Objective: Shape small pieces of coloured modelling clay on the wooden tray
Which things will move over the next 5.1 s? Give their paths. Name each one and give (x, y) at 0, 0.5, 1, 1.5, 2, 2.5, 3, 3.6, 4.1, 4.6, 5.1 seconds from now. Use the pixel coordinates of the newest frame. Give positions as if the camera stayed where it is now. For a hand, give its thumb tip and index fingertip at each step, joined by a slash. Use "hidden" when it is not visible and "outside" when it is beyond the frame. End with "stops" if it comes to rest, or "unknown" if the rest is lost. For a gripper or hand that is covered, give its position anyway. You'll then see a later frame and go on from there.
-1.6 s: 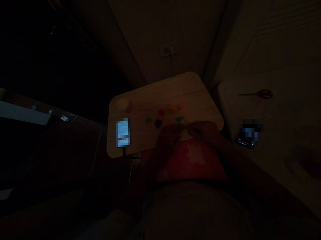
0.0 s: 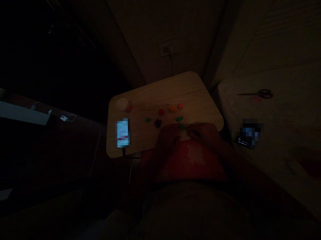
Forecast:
light blue modelling tool: (187, 127) (187, 128) (186, 129) (190, 121) (185, 124) (190, 121) (187, 124) (185, 127) stops
left hand: (179, 137)/(183, 128) (179, 137)/(182, 128) (178, 136)/(182, 128) (180, 136)/(182, 129) (177, 134)/(180, 128) (179, 140)/(184, 135) (177, 138)/(181, 132) stops
right hand: (190, 131)/(187, 130) (189, 132)/(187, 131) (188, 133)/(187, 133) (194, 123)/(191, 121) (187, 125)/(182, 124) (195, 125)/(190, 122) (192, 128)/(186, 127) (189, 130)/(183, 130) stops

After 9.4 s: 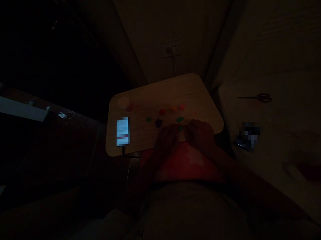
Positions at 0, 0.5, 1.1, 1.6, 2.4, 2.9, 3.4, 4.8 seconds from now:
light blue modelling tool: (185, 127) (184, 129) (185, 129) (184, 129) (191, 124) (191, 124) (193, 122) (195, 123)
left hand: (177, 137)/(182, 126) (177, 137)/(182, 126) (177, 136)/(182, 127) (176, 136)/(179, 127) (178, 130)/(179, 127) (179, 132)/(177, 125) (177, 130)/(175, 126) (172, 130)/(174, 122)
right hand: (188, 130)/(186, 130) (188, 131)/(184, 130) (188, 133)/(185, 131) (187, 133)/(184, 132) (194, 127)/(189, 126) (195, 127)/(190, 125) (193, 126)/(190, 125) (197, 127)/(195, 124)

